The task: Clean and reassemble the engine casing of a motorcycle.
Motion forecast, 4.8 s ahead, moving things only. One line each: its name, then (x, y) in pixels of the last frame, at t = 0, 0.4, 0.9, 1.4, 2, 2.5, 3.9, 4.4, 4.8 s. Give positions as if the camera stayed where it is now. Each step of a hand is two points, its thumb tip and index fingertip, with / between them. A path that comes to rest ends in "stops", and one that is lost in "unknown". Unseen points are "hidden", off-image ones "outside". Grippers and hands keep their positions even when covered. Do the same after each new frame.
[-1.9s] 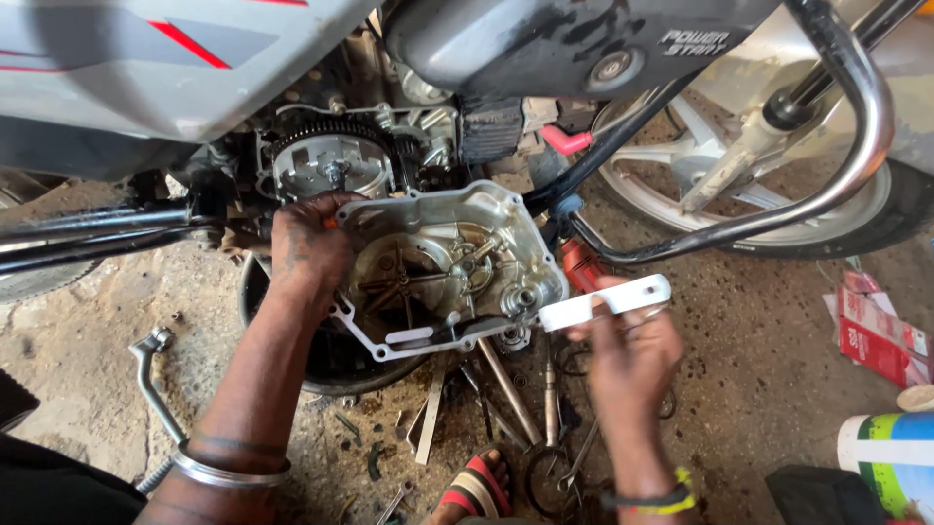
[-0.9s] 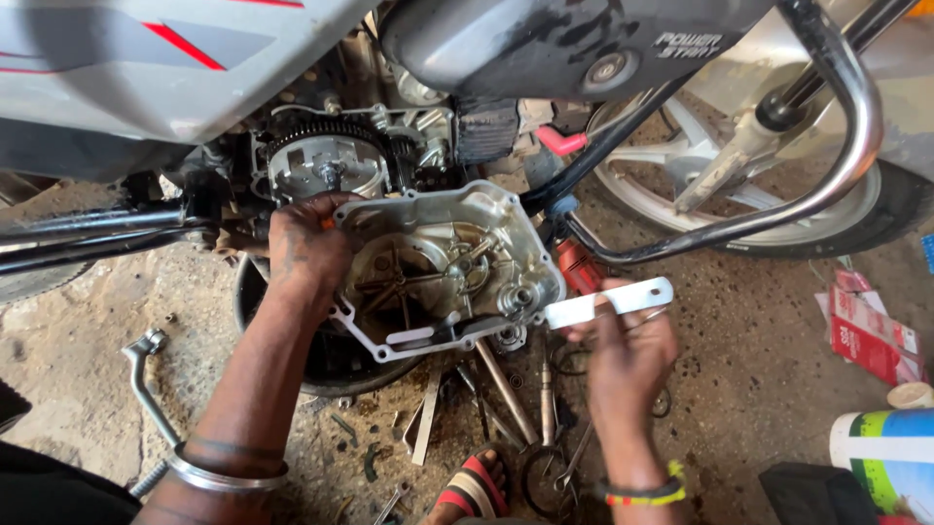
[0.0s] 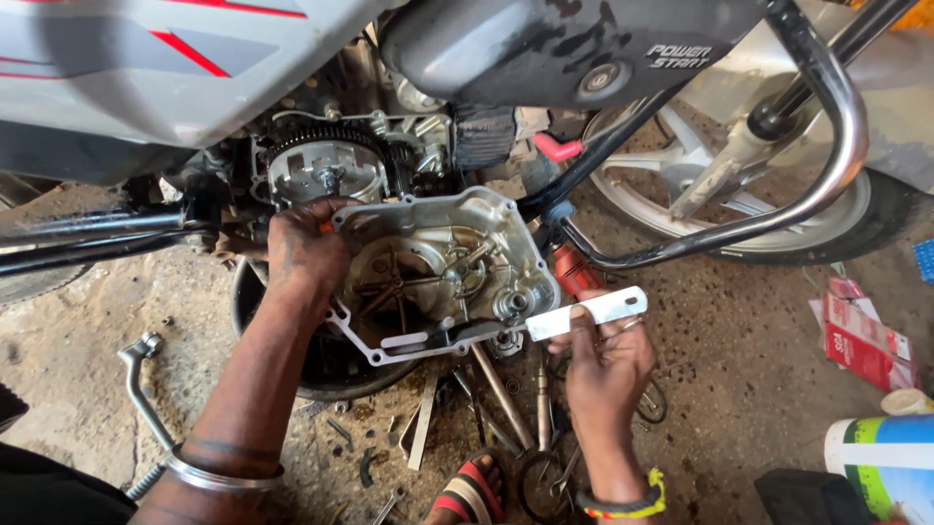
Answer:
flat metal scraper blade: (587, 314) (593, 308) (594, 309) (587, 311) (559, 313) (550, 312) (469, 403) stops
right hand: (582, 307)/(586, 295) (581, 305)/(584, 295) (576, 307)/(579, 296) (570, 311)/(572, 296) (553, 311)/(558, 296) (537, 310)/(541, 298) (475, 426)/(476, 403) (447, 426)/(453, 439) (478, 411)/(474, 395)

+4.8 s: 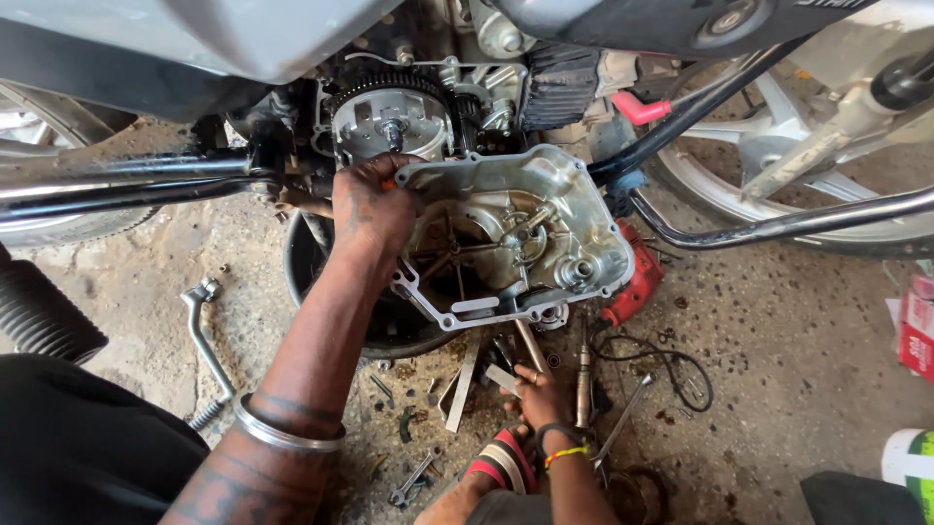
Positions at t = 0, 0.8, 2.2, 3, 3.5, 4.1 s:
silver engine clutch cover: (508, 238) (510, 235) (534, 257) (530, 248) (553, 242) (521, 241)
flat metal scraper blade: (509, 382) (522, 371) (679, 367) (546, 434) stops
orange marigold flower: (388, 184) (387, 179) (402, 196) (399, 185) (388, 175) (738, 81)
left hand: (414, 198)/(428, 166) (415, 186)/(428, 160) (449, 197)/(445, 181) (436, 192)/(413, 171) (412, 170)/(382, 157) (424, 186)/(399, 173)
right hand: (518, 383)/(514, 367) (526, 382)/(523, 372) (692, 389)/(673, 359) (581, 420)/(570, 402) (406, 172)/(409, 146) (855, 77)/(700, 9)

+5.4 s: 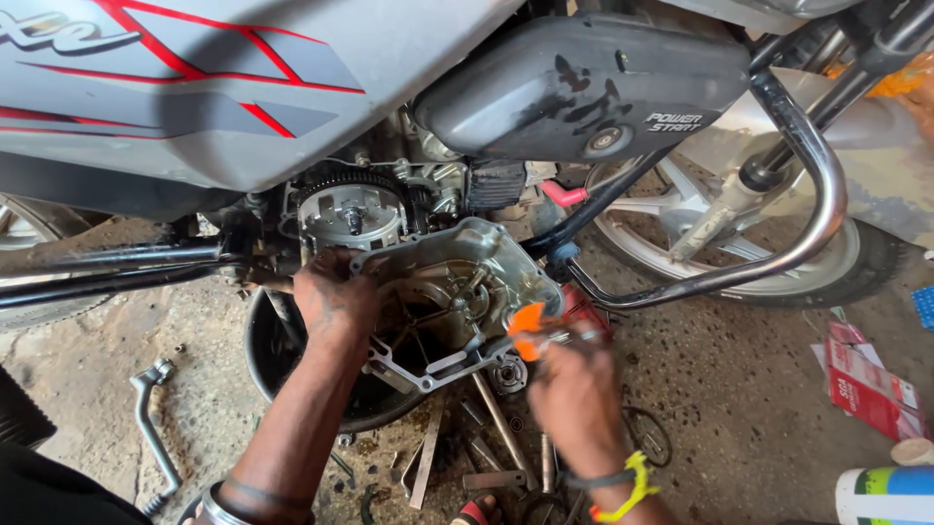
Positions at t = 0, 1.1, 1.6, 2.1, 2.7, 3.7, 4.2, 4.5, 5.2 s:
orange marigold flower: (528, 330) (843, 364) (708, 391) (534, 506) stops
small grey sandpaper piece: hidden hidden hidden hidden (465, 449) (604, 306) (569, 305) (608, 330) (601, 279)
left hand: (378, 269)/(365, 261) (389, 268)/(372, 258) (380, 258)/(366, 255) (373, 259)/(364, 253) (377, 262)/(370, 255) (378, 259)/(367, 253) (374, 264)/(365, 256) (366, 262)/(364, 257) (394, 273)/(394, 253)
right hand: (545, 369)/(519, 328) (808, 362)/(836, 324) (734, 331)/(727, 376) (532, 476)/(531, 451) (462, 447)/(476, 455) (615, 308)/(618, 291) (563, 310)/(566, 296) (612, 330)/(610, 314) (605, 284)/(582, 255)

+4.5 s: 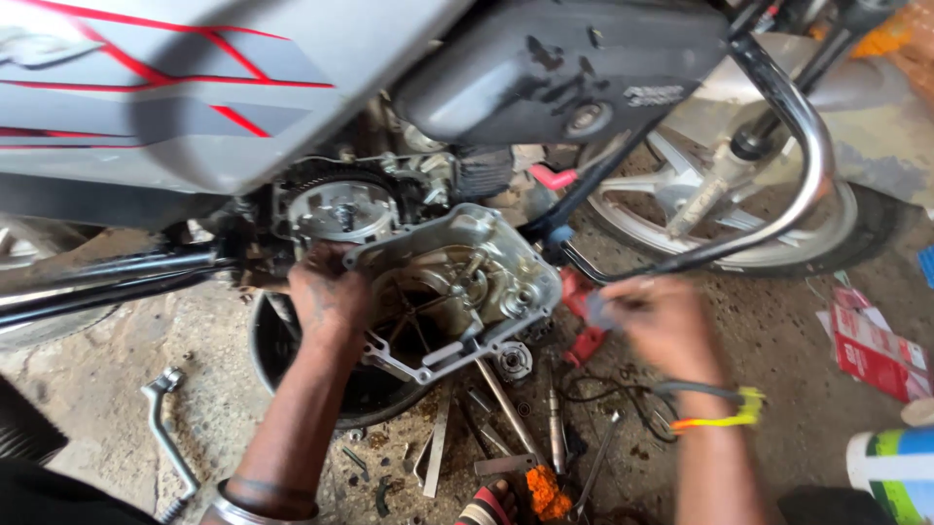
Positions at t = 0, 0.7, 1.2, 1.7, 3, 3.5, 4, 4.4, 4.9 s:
small grey sandpaper piece: (604, 311) (595, 261) (531, 238) (547, 267) (601, 295) (566, 329) (585, 320) (554, 326) (476, 365)
left hand: (363, 258)/(361, 253) (391, 267)/(389, 247) (386, 267)/(388, 249) (376, 266)/(383, 250) (374, 269)/(377, 251) (367, 269)/(374, 248) (369, 262)/(372, 246) stops
right hand: (608, 311)/(606, 295) (599, 265)/(575, 239) (532, 240)/(524, 227) (546, 271)/(555, 263) (584, 304)/(601, 277) (576, 329)/(573, 323) (589, 321)/(575, 298) (563, 330)/(546, 313) (486, 389)/(467, 376)

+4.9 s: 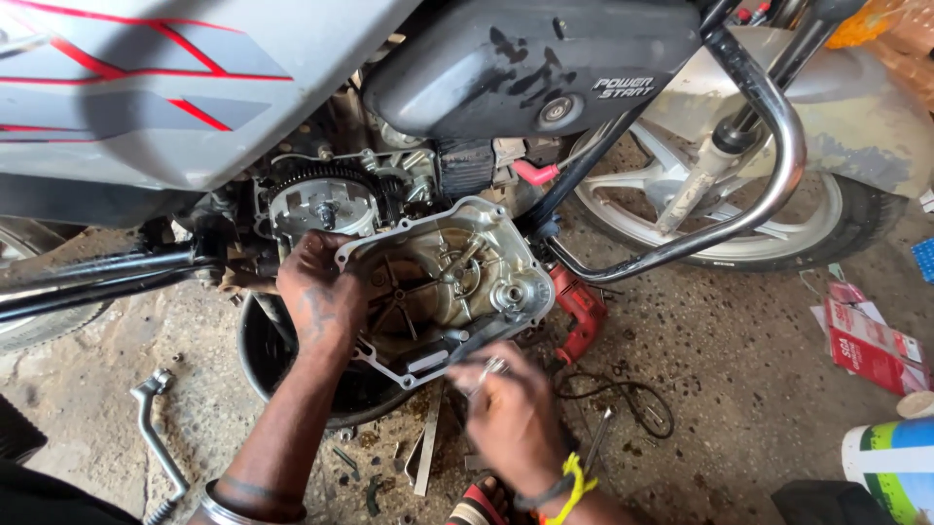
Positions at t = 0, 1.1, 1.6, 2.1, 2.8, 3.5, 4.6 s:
small grey sandpaper piece: (464, 362) (489, 325) (501, 379) (482, 350) (557, 335) hidden (510, 386)
right hand: (475, 386)/(455, 373) (500, 352)/(483, 330) (514, 377)/(528, 347) (492, 357)/(482, 333) (541, 349)/(545, 323) (356, 483)/(331, 468) (512, 395)/(509, 377)

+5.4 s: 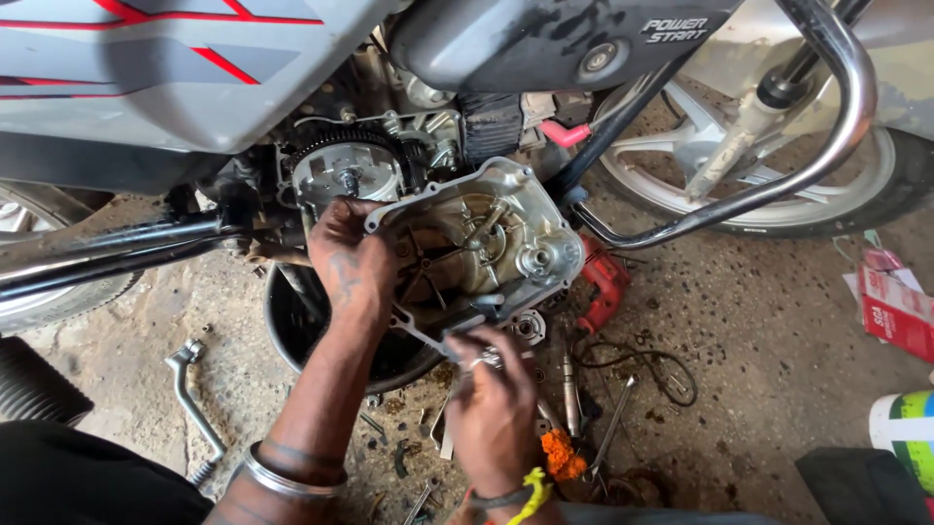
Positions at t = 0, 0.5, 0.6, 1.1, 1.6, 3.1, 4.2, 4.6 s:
small grey sandpaper piece: (460, 347) (487, 369) (584, 316) (585, 273) (584, 272) (570, 280) (545, 299) (550, 304)
right hand: (469, 378)/(450, 340) (489, 359)/(478, 359) (596, 318)/(595, 295) (584, 282)/(598, 270) (583, 273)/(590, 257) (572, 285)/(577, 275) (548, 299)/(565, 286) (561, 280)/(567, 280)

